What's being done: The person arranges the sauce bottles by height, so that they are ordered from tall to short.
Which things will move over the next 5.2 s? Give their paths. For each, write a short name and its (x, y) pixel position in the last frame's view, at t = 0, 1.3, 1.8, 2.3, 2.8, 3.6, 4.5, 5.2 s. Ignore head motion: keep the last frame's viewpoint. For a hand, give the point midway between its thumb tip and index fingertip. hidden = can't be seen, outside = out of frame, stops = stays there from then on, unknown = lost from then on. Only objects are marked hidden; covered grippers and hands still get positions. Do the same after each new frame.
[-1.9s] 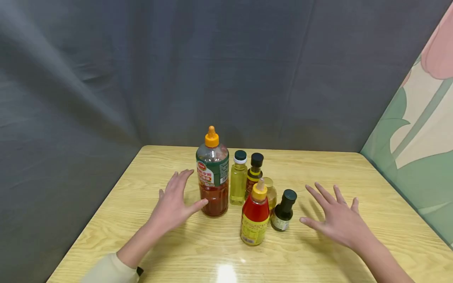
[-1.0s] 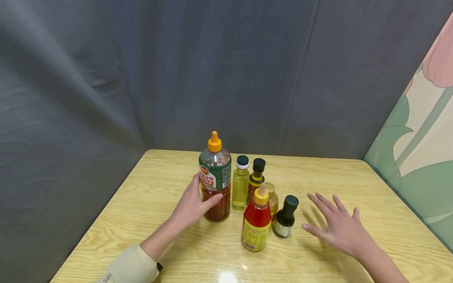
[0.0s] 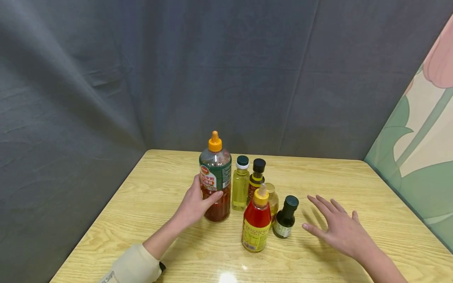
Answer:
large chili sauce bottle with green label and orange nozzle: (215, 181) (203, 168) (198, 163) (194, 159) (193, 155) stops
red squeeze bottle with yellow label: (256, 222) (256, 222) (256, 222) (256, 222) (256, 222) (256, 222) (256, 222) (242, 220)
left hand: (220, 182) (207, 170) (202, 165) (199, 161) (198, 157) (197, 154) stops

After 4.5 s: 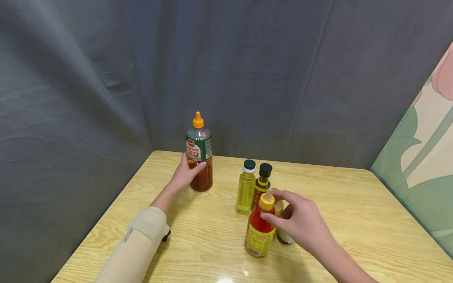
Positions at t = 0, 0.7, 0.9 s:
red squeeze bottle with yellow label: (261, 226) (246, 224) (241, 219)
right hand: (269, 207) (251, 201) (246, 198)

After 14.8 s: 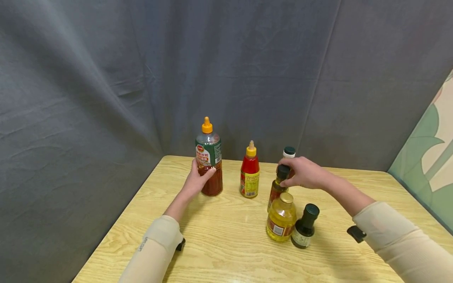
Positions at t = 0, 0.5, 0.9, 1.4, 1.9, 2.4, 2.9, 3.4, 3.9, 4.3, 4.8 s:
black-capped oil bottle with red label: (278, 188) (283, 186) (294, 187) (303, 190) (309, 187) (313, 182) (314, 181) (315, 181) (317, 177) stops
right hand: (284, 180) (289, 180) (298, 181) (310, 179) (316, 175) (321, 171) (322, 169) (318, 162) (309, 156) (289, 186) (286, 209)

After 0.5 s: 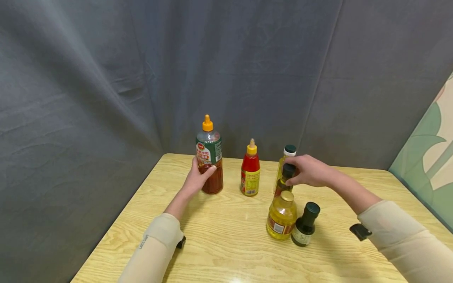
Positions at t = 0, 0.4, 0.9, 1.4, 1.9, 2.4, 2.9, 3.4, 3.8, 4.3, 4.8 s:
black-capped oil bottle with red label: (284, 185) (295, 186) (304, 188) (310, 186) (314, 181) (315, 180) (316, 180) (319, 177) stops
right hand: (290, 179) (299, 180) (310, 178) (317, 174) (321, 169) (323, 167) (319, 160) (310, 155) (289, 185) (286, 208) (286, 209)

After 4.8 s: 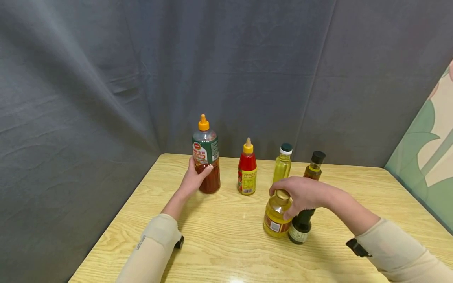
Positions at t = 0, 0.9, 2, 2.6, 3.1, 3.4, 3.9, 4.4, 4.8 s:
squat yellow oil bottle with gold cap: (278, 215) (280, 209) (293, 202) (312, 202) (323, 203) (328, 202) (333, 197) (335, 191) (335, 188)
right hand: (283, 207) (285, 201) (299, 195) (316, 198) (327, 197) (334, 195) (340, 189) (344, 183) (345, 180)

